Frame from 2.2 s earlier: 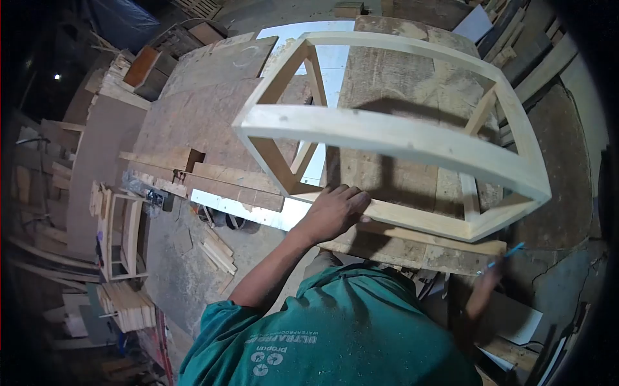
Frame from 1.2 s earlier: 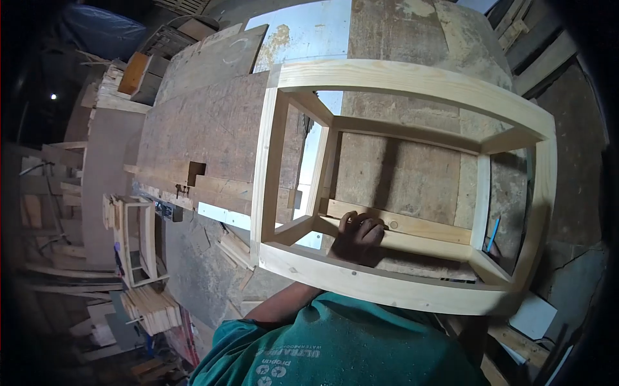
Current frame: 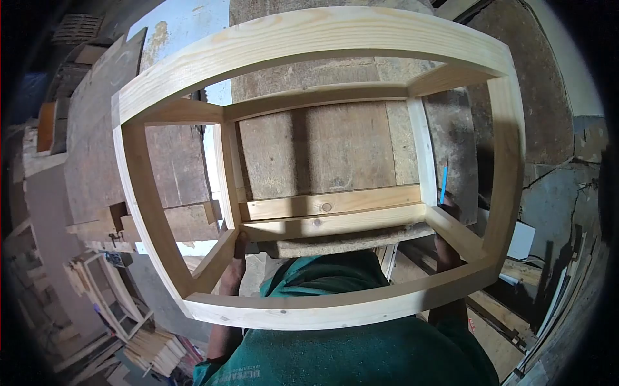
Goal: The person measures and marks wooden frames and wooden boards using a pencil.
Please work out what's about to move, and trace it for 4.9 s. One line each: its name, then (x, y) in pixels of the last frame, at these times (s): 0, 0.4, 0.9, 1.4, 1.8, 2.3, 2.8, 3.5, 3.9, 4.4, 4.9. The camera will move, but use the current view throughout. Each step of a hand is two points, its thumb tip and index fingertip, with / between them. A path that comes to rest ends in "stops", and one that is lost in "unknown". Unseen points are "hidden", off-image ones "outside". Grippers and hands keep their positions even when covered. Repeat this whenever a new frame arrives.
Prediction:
right hand: (443, 212)/(446, 199) (439, 216)/(443, 203) (439, 216)/(443, 204) (437, 217)/(441, 206) (435, 217)/(440, 206) (434, 221)/(440, 210) (440, 217)/(439, 202) (446, 199)/(435, 193) (444, 214)/(438, 201) (439, 220)/(441, 202) (442, 215)/(443, 199)

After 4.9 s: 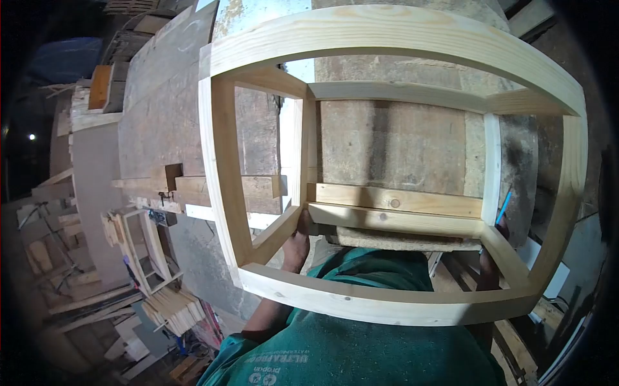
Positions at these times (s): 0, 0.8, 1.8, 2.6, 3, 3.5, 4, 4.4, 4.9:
right hand: (496, 233)/(499, 218) (488, 234)/(498, 215) (489, 234)/(499, 214) (496, 236)/(499, 213) (497, 233)/(496, 214) (496, 229)/(494, 208) (494, 237)/(498, 221) (495, 237)/(502, 230) (500, 247)/(498, 234)

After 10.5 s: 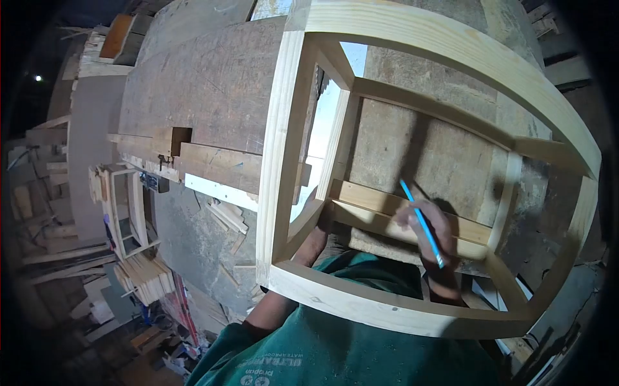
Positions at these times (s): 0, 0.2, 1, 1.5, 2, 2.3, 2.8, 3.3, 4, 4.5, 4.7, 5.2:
wooden box frame: (421, 172) (420, 171) (421, 171) (424, 177) (408, 183) (408, 183) (408, 183) (408, 183) (439, 179) (444, 180) (447, 207) (442, 205)
blue pencil: (421, 222) (393, 183) (377, 170) (487, 207) (508, 215) (502, 215) (500, 215) hidden hidden (575, 267) (577, 272) (592, 280)
left hand: (332, 205)/(323, 192) (334, 205)/(325, 191) (332, 206)/(324, 197) (321, 226)/(309, 213) (420, 235)/(433, 219) (420, 232)/(429, 219) (418, 232)/(429, 219) (417, 233)/(429, 219) (419, 252)/(438, 228) (414, 247)/(420, 233) (411, 245)/(417, 231) (412, 249)/(415, 239)
right hand: (411, 217)/(405, 205) (371, 191)/(368, 186) (360, 169)/(356, 163) (474, 200)/(475, 195) (501, 220)/(506, 216) (496, 221)/(500, 217) (494, 223)/(499, 218) (499, 215)/(501, 213) (441, 298)/(440, 290) (564, 278)/(559, 253) (558, 281)/(563, 247) (555, 255)/(556, 232)

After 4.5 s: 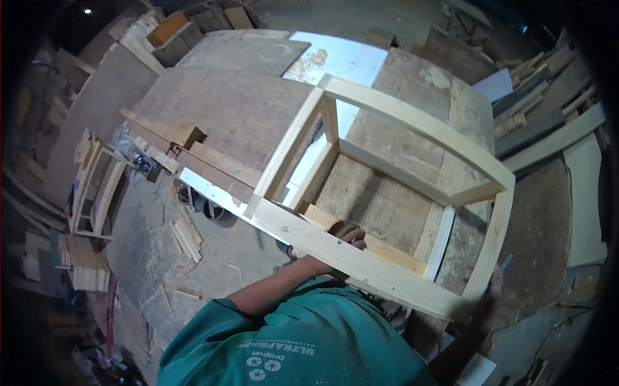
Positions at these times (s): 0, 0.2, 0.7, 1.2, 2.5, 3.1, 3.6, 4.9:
wooden box frame: (382, 198) (381, 198) (389, 190) (189, 170) (123, 263) (145, 273) (156, 269) (156, 269)
blue pencil: (506, 262) (504, 254) (524, 256) hidden (116, 219) (154, 243) (186, 276) (404, 220)
short wooden board: (366, 241) (366, 241) hidden hidden hidden hidden hidden (365, 209)
left hand: (357, 257)/(362, 244) (355, 257)/(360, 243) (355, 255)/(358, 248) (196, 251)/(191, 243) (102, 258)/(105, 255) (137, 273)/(140, 273) (155, 256)/(158, 257) (175, 125)/(171, 132)
right hand: (496, 271)/(487, 258) (484, 261)/(484, 241) (475, 244)/(474, 232) (204, 209)/(212, 200) (116, 226)/(120, 228) (154, 249)/(161, 249) (182, 279)/(189, 285) (397, 234)/(403, 215)

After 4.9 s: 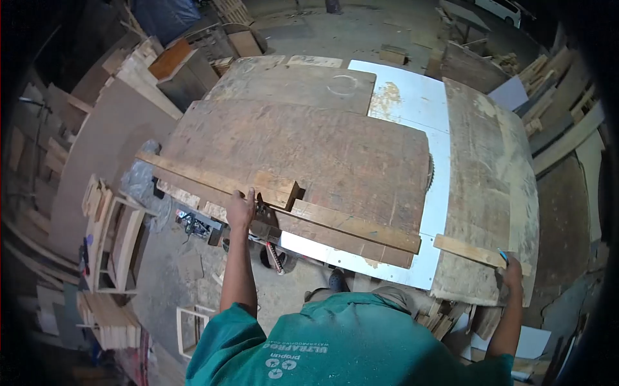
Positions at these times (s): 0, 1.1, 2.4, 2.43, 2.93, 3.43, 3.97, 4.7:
blue pencil: (504, 257) (388, 211) (477, 324) (478, 318) hidden hidden hidden (522, 311)
short wooden board: (479, 255) (384, 211) (391, 218) (391, 217) (384, 214) (382, 214) (382, 215) (370, 209)
left hand: (254, 190)/(245, 197) (261, 193)/(247, 200) (378, 242)/(376, 207) (379, 242)/(376, 209) (378, 244)/(368, 201) (379, 244)/(367, 199) (378, 244)/(366, 198) (374, 239)/(360, 200)
right hand: (500, 269)/(502, 253) (395, 218)/(398, 207) (482, 316)/(476, 314) (481, 313)/(476, 311) (479, 291)/(474, 292) (477, 294)/(473, 296) (476, 301)/(473, 304) (510, 314)/(512, 309)

